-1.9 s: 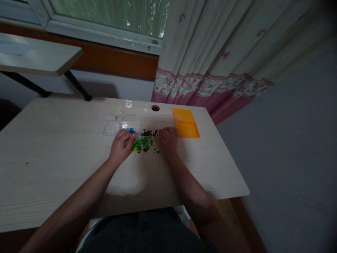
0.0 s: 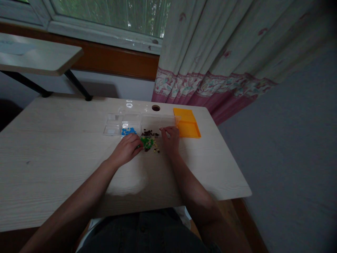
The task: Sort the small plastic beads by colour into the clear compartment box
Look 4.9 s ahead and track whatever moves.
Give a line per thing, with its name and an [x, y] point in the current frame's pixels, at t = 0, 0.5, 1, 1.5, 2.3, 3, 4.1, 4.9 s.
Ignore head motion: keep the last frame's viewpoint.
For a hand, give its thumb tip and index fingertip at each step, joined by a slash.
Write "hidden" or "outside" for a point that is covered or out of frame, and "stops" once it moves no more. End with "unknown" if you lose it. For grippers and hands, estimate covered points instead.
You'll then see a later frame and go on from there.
left hand: [143, 148]/[142, 147] [139, 139]/[138, 140] [139, 138]/[139, 134] [140, 138]/[140, 135] [138, 141]/[141, 138] [141, 148]/[138, 145] [141, 148]/[140, 147] [139, 138]/[141, 143]
right hand: [163, 129]/[160, 129] [156, 132]/[154, 133] [141, 144]/[138, 141] [143, 143]/[141, 143] [160, 129]/[159, 129] [160, 130]/[158, 130] [160, 130]/[158, 130] [141, 145]/[138, 138]

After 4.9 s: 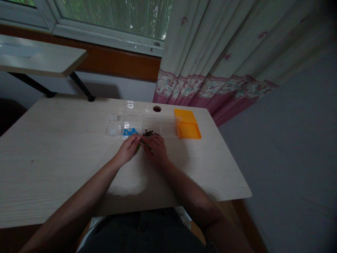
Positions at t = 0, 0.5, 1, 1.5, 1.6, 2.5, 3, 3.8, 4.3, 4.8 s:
small dark brown bead: [141, 138] [140, 140] [150, 136] hidden hidden hidden hidden hidden hidden hidden
left hand: [141, 138]/[142, 143] [141, 138]/[140, 144] [136, 135]/[136, 142] [136, 134]/[136, 139] [135, 134]/[135, 138] [143, 147]/[139, 145] [141, 147]/[141, 144] [141, 147]/[139, 145] [142, 147]/[140, 146] [140, 139]/[140, 142]
right hand: [143, 145]/[139, 138] [144, 144]/[139, 141] [151, 137]/[148, 137] [159, 132]/[156, 130] [160, 131]/[157, 130] [160, 131]/[157, 130] [160, 131]/[157, 131] [159, 131]/[157, 131] [158, 131]/[156, 132] [144, 143]/[141, 139]

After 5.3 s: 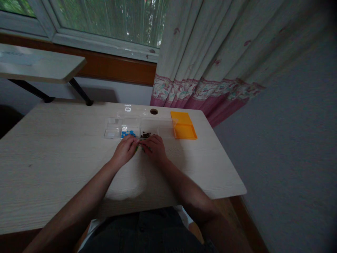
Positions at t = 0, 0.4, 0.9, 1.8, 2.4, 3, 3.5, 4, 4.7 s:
small dark brown bead: [139, 141] [148, 137] hidden hidden hidden hidden hidden hidden hidden
left hand: [138, 141]/[138, 145] [132, 137]/[131, 141] [139, 147]/[135, 144] [139, 147]/[133, 145] [139, 147]/[135, 146] [137, 140]/[136, 143] [136, 138]/[135, 144] [139, 140]/[138, 145] [139, 145]/[139, 142]
right hand: [141, 145]/[139, 143] [148, 138]/[146, 138] [150, 136]/[150, 136] [153, 134]/[151, 135] [153, 134]/[152, 134] [155, 134]/[154, 133] [142, 144]/[140, 140] [141, 144]/[139, 142] [156, 135]/[154, 134]

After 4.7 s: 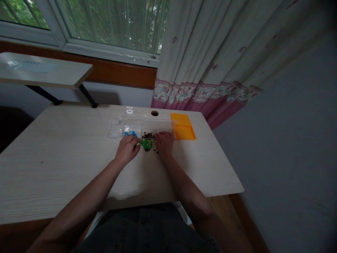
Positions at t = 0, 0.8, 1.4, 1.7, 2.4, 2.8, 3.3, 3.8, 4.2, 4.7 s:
right hand: [157, 136]/[155, 134] [157, 135]/[155, 133] [157, 136]/[155, 133] [157, 136]/[154, 133] [143, 145]/[140, 140] [145, 145]/[141, 142] [145, 145]/[142, 142] [146, 144]/[144, 142] [154, 137]/[153, 135] [160, 133]/[157, 131]

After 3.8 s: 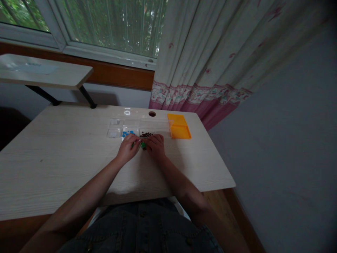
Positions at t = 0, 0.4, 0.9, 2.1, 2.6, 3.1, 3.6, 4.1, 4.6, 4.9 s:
small dark brown bead: hidden hidden hidden hidden hidden hidden [140, 139] [139, 139] [153, 133] hidden
left hand: [140, 140]/[141, 142] [139, 139]/[140, 141] [139, 140]/[140, 141] [144, 150]/[142, 146] [140, 148]/[138, 144] [140, 147]/[138, 146] [138, 139]/[138, 143] [139, 138]/[138, 143] [135, 136]/[137, 141] [138, 138]/[138, 142]
right hand: [144, 143]/[142, 141] [152, 136]/[150, 135] [157, 133]/[154, 131] [157, 132]/[154, 131] [157, 132]/[154, 131] [157, 133]/[154, 131] [141, 144]/[139, 140] [141, 143]/[139, 142] [154, 133]/[154, 134] [154, 134]/[153, 133]

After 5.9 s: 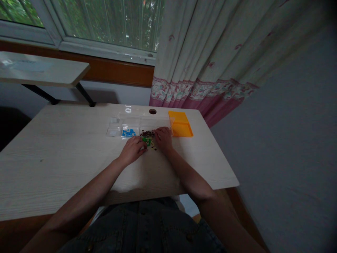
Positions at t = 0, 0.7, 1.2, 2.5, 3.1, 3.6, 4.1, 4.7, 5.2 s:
left hand: [146, 149]/[146, 148] [145, 146]/[142, 146] [140, 138]/[139, 141] [139, 139]/[138, 144] [141, 141]/[141, 143] [145, 148]/[144, 145] [145, 146]/[144, 145] [140, 139]/[141, 142] [141, 139]/[142, 143]
right hand: [155, 133]/[152, 131] [155, 133]/[153, 132] [149, 139]/[147, 136] [154, 134]/[153, 134] [155, 133]/[153, 132] [155, 133]/[153, 133] [154, 133]/[153, 133] [149, 140]/[147, 135] [145, 143]/[141, 140]

